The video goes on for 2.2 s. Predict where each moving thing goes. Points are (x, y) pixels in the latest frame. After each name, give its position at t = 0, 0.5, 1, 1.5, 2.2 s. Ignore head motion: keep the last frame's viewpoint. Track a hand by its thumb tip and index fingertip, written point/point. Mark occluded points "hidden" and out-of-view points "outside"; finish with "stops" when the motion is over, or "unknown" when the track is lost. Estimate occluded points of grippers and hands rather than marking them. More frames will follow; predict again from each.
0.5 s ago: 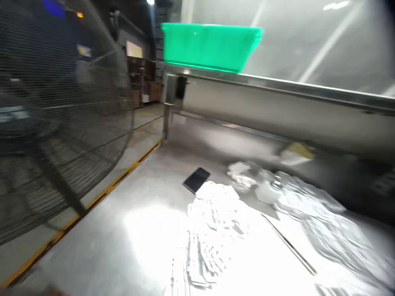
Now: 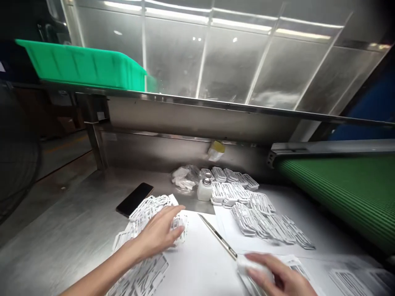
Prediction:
left hand: (182, 229)/(184, 209) (209, 190)/(207, 186) (208, 191)/(206, 189) (208, 191)/(205, 190) (224, 219)/(217, 214)

